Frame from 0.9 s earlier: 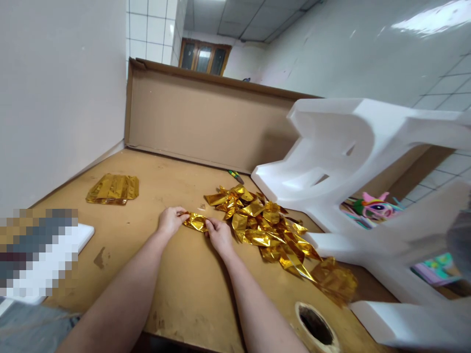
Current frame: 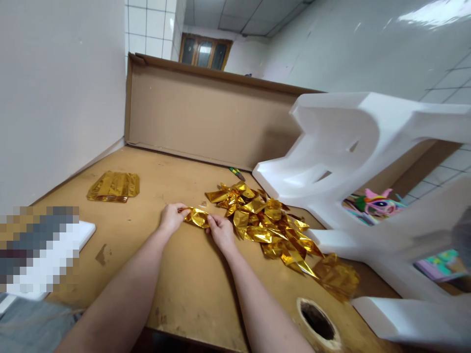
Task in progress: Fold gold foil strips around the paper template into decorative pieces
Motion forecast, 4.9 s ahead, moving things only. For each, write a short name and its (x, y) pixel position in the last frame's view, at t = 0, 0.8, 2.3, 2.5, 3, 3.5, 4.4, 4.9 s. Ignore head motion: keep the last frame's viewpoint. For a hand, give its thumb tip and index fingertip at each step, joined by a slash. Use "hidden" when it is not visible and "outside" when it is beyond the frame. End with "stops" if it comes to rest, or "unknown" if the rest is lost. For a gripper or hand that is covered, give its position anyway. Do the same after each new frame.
creased gold foil sheet: (115, 184) (115, 184) (186, 211) (193, 224) stops
left hand: (188, 210)/(189, 211) (192, 204)/(190, 205) (192, 232)/(194, 229) (186, 220)/(189, 219) (178, 219)/(182, 216) (182, 230)/(181, 216) (185, 230)/(187, 219) (185, 217)/(185, 218)
right hand: (206, 214)/(203, 225) (211, 211)/(211, 220) (206, 213)/(205, 207) (210, 213)/(209, 206) (210, 220)/(205, 214) (210, 228)/(207, 213) (207, 220)/(208, 212) (210, 213)/(210, 207)

